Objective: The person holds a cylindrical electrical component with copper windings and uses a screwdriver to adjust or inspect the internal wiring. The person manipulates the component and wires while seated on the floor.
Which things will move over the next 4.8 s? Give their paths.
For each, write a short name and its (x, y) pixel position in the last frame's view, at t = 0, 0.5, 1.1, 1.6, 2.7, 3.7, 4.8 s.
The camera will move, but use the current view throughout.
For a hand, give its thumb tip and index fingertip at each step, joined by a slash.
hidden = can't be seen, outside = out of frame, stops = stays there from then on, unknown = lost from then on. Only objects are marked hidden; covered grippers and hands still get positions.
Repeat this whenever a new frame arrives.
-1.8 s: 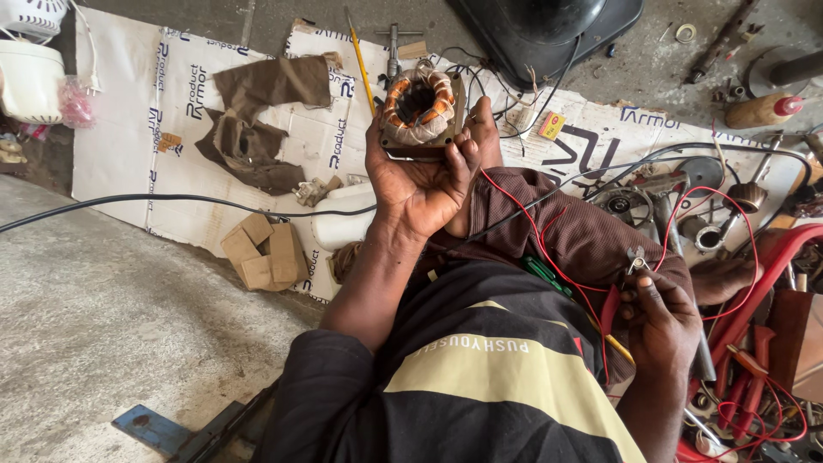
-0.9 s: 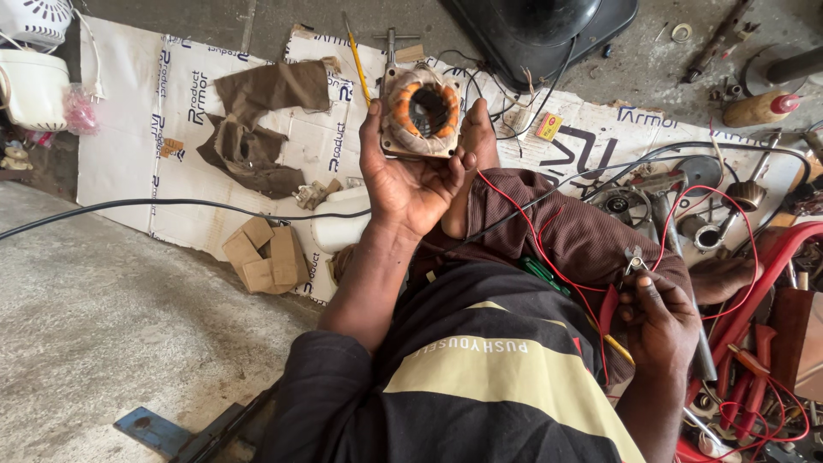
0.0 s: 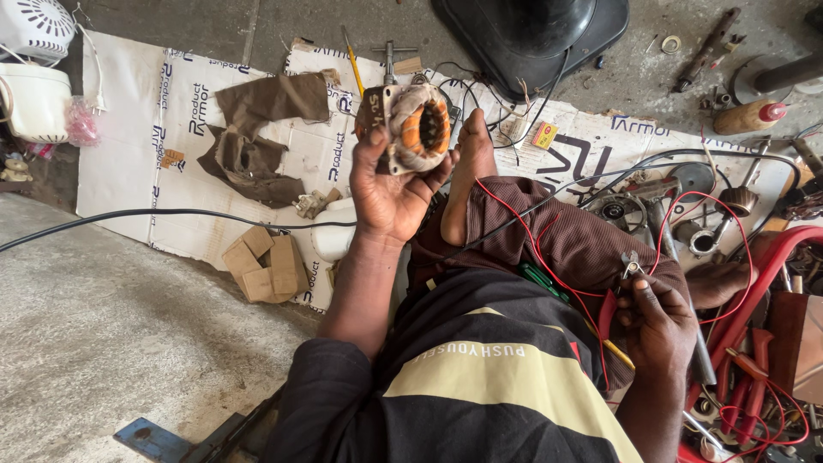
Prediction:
motor stator with copper windings: (410, 129) (401, 132) (407, 142) (423, 155) (460, 186) (466, 185) (473, 186)
left hand: (374, 135)/(419, 113) (353, 137)/(411, 115) (368, 147)/(407, 118) (388, 154)/(421, 129) (434, 164)/(476, 176) (438, 162)/(479, 185) (453, 167)/(480, 189)
right hand: (642, 285)/(638, 278) (635, 288)/(636, 283) (632, 290)/(635, 285) (622, 291)/(624, 292) (487, 176)/(490, 179) (486, 172)/(493, 181) (482, 185)/(501, 184)

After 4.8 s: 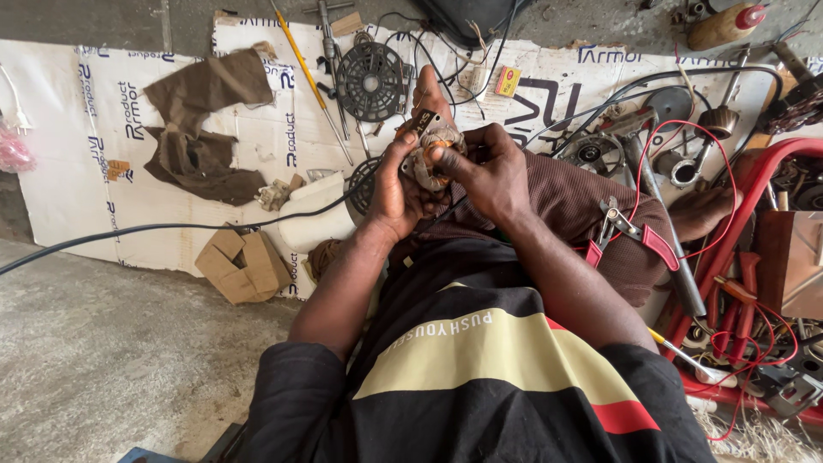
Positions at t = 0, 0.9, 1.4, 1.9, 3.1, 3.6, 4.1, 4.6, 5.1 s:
motor stator with copper windings: (431, 153) (434, 153) (432, 157) (416, 163) (395, 187) (386, 172) (376, 183) (393, 193) (409, 203)
left hand: (404, 136)/(441, 153) (405, 135)/(440, 154) (405, 140)/(444, 142) (393, 154)/(422, 145) (376, 200)/(417, 179) (362, 186)/(400, 170) (380, 165)/(412, 145) (421, 166)/(433, 149) (396, 170)/(408, 150)
right hand: (439, 151)/(461, 145) (441, 166)/(464, 145) (479, 208)/(491, 197) (777, 321)/(774, 313) (558, 145)/(547, 144) (618, 165)/(612, 171) (535, 186)/(536, 185) (546, 175)/(553, 169) (584, 211)/(591, 204)

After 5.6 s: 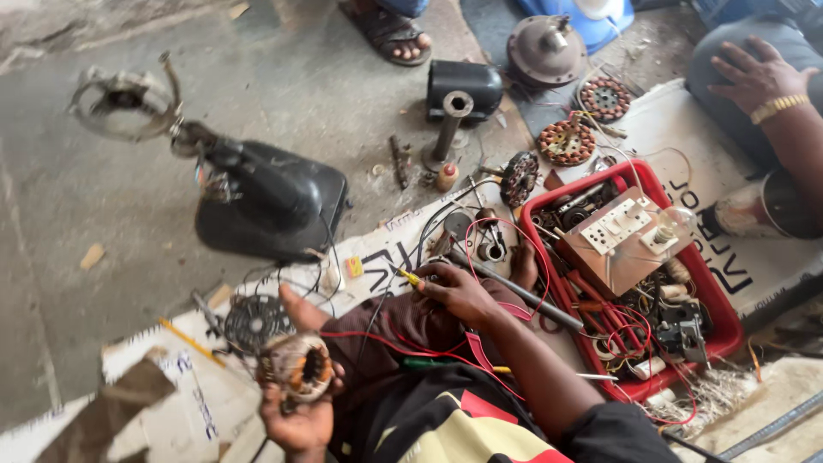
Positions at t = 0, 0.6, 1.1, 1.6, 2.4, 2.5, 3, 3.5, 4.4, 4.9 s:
motor stator with copper windings: (297, 368) (254, 381) (319, 364) (340, 368) (346, 371) (346, 372) (347, 372) (347, 372) (348, 365) (352, 365)
yellow-handled screwdriver: (411, 278) (439, 282) (423, 299) (418, 302) (416, 304) (416, 304) (412, 304) (404, 309) (392, 295) (395, 300)
left hand: (267, 390)/(294, 346) (200, 409)/(256, 344) (269, 382)/(328, 345) (292, 373)/(360, 351) (301, 376)/(358, 353) (301, 375)/(360, 353) (301, 376)/(362, 354) (300, 371)/(365, 355) (306, 361)/(370, 357) (309, 362)/(373, 361)
right hand: (421, 284)/(415, 276) (457, 284)/(434, 268) (424, 308)/(420, 294) (409, 316)/(409, 299) (405, 319)/(406, 301) (404, 320)/(405, 301) (403, 318)/(403, 302) (401, 317)/(395, 311) (378, 316)/(379, 295) (381, 323)/(382, 302)

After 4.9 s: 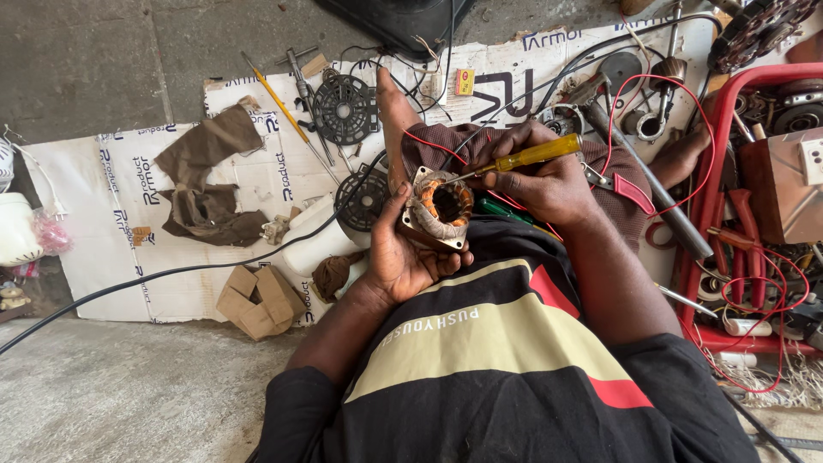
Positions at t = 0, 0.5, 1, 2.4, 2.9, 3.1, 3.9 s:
motor stator with copper windings: (438, 210) (436, 212) (422, 205) stops
yellow-handled screwdriver: (518, 159) (514, 164) (492, 158) (471, 159) (469, 162) (468, 164) (471, 151)
left hand: (397, 187)/(462, 215) (395, 186)/(462, 216) (381, 184)/(448, 199) (383, 186)/(447, 208) (382, 188)/(446, 203) (382, 188)/(449, 208) (380, 193)/(454, 223)
right hand: (490, 180)/(502, 156) (486, 183)/(498, 162) (463, 174)/(477, 153) (448, 178)/(460, 160) (447, 180)/(462, 160) (446, 180)/(461, 163) (450, 169)/(461, 152)

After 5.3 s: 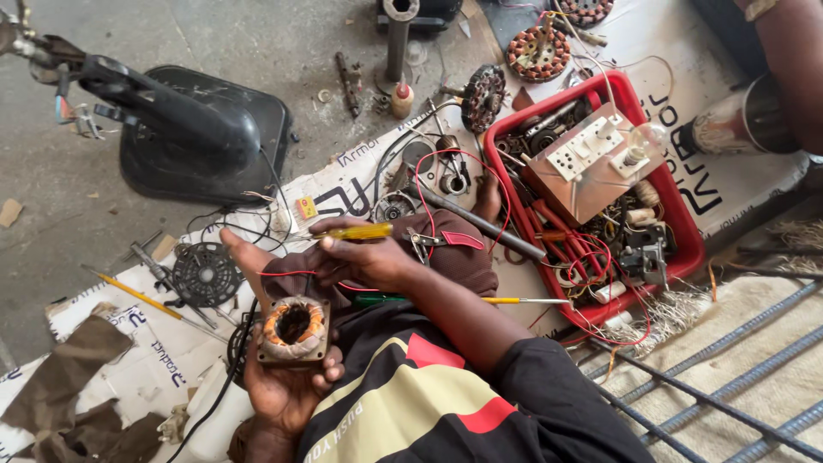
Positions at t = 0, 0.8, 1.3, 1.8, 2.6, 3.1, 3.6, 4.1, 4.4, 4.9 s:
motor stator with copper windings: (294, 331) (239, 365) (203, 379) (205, 384) (205, 362) (197, 378) (189, 376) (206, 367) (188, 354) (145, 373)
yellow-handled screwdriver: (345, 233) (563, 186) (592, 138) (586, 150) (581, 141) (577, 136) (578, 144) hidden hidden hidden
left hand: (256, 330)/(328, 329) (197, 368)/(233, 332) (181, 369)/(232, 341) (178, 376)/(224, 342) (136, 407)/(189, 358) (136, 412)/(177, 342) (115, 414)/(175, 344) (130, 416)/(193, 343) (117, 395)/(175, 338) (79, 421)/(134, 357)
right hand: (328, 245)/(316, 234) (568, 164)/(543, 160) (585, 141)/(602, 128) (582, 164)/(616, 147) (527, 170)/(536, 175) (572, 146)/(578, 152) (581, 152)/(585, 158) (585, 140)/(587, 145) (570, 136)/(567, 143) (548, 137)/(542, 141)

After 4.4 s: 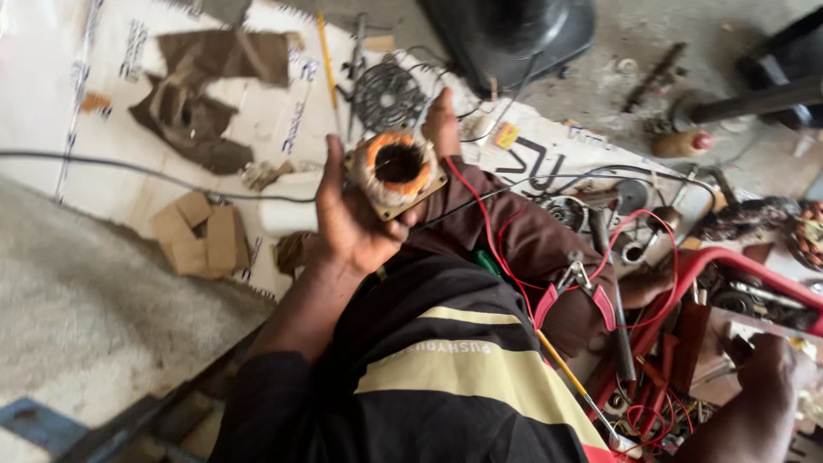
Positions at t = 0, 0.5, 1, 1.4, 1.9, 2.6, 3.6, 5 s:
motor stator with copper windings: (396, 172) (358, 152) (360, 152) (361, 150) (362, 152) (372, 157) (367, 162) (365, 164)
yellow-handled screwdriver: hidden hidden hidden hidden hidden hidden (801, 334) (785, 342)
left hand: (328, 145)/(401, 151) (294, 135)/(361, 131) (293, 136)/(364, 131) (295, 135)/(360, 133) (297, 137)/(366, 135) (307, 134)/(375, 137) (310, 141)/(374, 140) (304, 137)/(375, 150)
right hand: (768, 329)/(754, 329) (756, 312)/(741, 307) (758, 317)/(735, 302) (722, 332)/(747, 337) (733, 345)/(755, 338) (720, 331)/(745, 344) (730, 352)/(748, 344) (719, 341)/(750, 348)

